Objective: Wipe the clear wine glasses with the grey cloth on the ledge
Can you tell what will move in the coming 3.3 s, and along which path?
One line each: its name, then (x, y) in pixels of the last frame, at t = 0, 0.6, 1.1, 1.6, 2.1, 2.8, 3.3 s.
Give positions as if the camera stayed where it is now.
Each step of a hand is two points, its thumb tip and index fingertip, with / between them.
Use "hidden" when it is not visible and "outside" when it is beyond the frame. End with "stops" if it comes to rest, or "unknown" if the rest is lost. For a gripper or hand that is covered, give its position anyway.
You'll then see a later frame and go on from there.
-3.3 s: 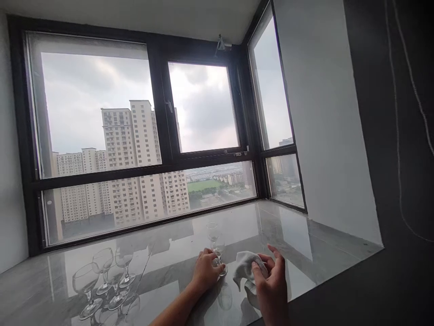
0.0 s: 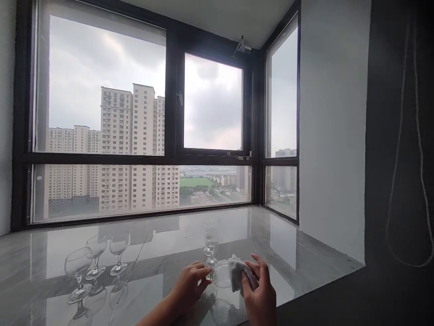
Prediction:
grey cloth: (239, 273) (231, 289) (239, 274) (221, 285) (239, 286) (259, 284) (258, 286)
clear wine glass: (221, 273) (222, 288) (217, 271) (205, 276) (214, 268) (209, 271) (212, 266)
left hand: (208, 278)/(213, 278) (211, 287)/(215, 284) (208, 275)/(208, 279) (210, 265)/(210, 275) (216, 278)/(212, 283) (215, 276)/(208, 275) (210, 278)/(214, 273)
right hand: (245, 268)/(251, 257) (233, 285)/(234, 263) (248, 262)/(252, 253) (218, 274)/(224, 259) (249, 269)/(255, 257) (270, 273)/(273, 260) (271, 274)/(272, 261)

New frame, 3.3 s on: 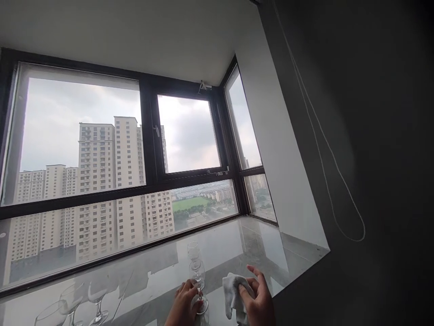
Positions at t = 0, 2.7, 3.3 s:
grey cloth: (235, 294) (222, 295) (228, 298)
clear wine glass: (50, 318) outside (195, 292)
left hand: (198, 303)/(203, 297) (161, 322)/(170, 319) (190, 299)/(195, 306)
right hand: (243, 278)/(247, 267) (224, 284)/(232, 270) (240, 273)/(236, 265)

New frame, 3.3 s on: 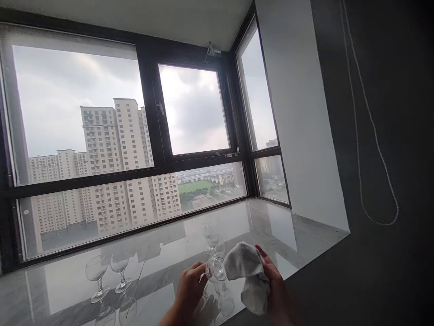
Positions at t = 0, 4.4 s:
grey cloth: (247, 273) (232, 269)
clear wine glass: (215, 269) (192, 242)
clear wine glass: (121, 269) (219, 281)
left hand: (206, 272)/(211, 278) (211, 281)/(213, 283)
right hand: (260, 252)/(252, 244) (228, 268)/(230, 256)

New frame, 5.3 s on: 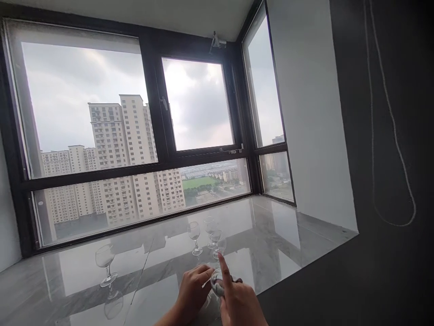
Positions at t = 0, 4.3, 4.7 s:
grey cloth: (222, 286) (226, 269) (209, 286)
clear wine glass: (106, 264) hidden (180, 269)
clear wine glass: (216, 283) (197, 249) (197, 249)
right hand: (223, 298)/(218, 253) (232, 265)/(242, 241) (208, 281)/(222, 252)

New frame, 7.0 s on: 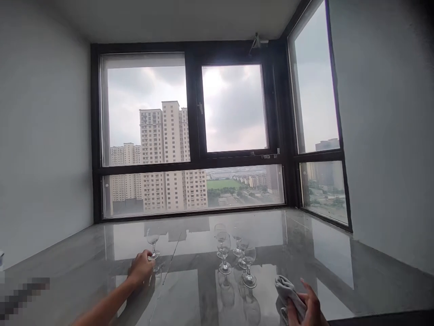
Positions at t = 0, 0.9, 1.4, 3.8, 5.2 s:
clear wine glass: (224, 252) (207, 254) (142, 254) stops
left hand: (151, 259)/(151, 256) (212, 288)/(217, 281) (148, 275)/(152, 268) outside/(245, 296) (176, 272)/(177, 260)

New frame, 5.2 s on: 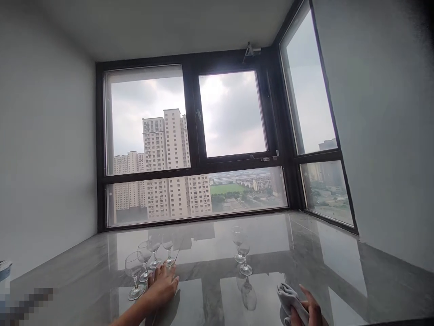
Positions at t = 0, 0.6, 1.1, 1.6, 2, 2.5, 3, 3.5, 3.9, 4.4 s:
grey cloth: hidden (290, 303) (290, 304) (290, 304) (291, 304) (293, 306) (292, 305) (287, 299) (291, 295) (262, 282)
clear wine glass: (239, 244) (239, 244) (239, 244) (239, 244) (239, 244) (229, 252) (171, 280) (203, 267) (245, 265) (250, 265)
clear wine glass: (244, 255) (244, 255) (184, 259) (169, 258) stops
left hand: (177, 281)/(179, 268) (256, 288)/(254, 275) (194, 290)/(195, 279) (182, 297)/(181, 281) (242, 292)/(240, 269) (237, 291)/(238, 278) (166, 306)/(169, 306) (204, 272)/(206, 275) (238, 267)/(241, 266) (244, 272)/(248, 268)

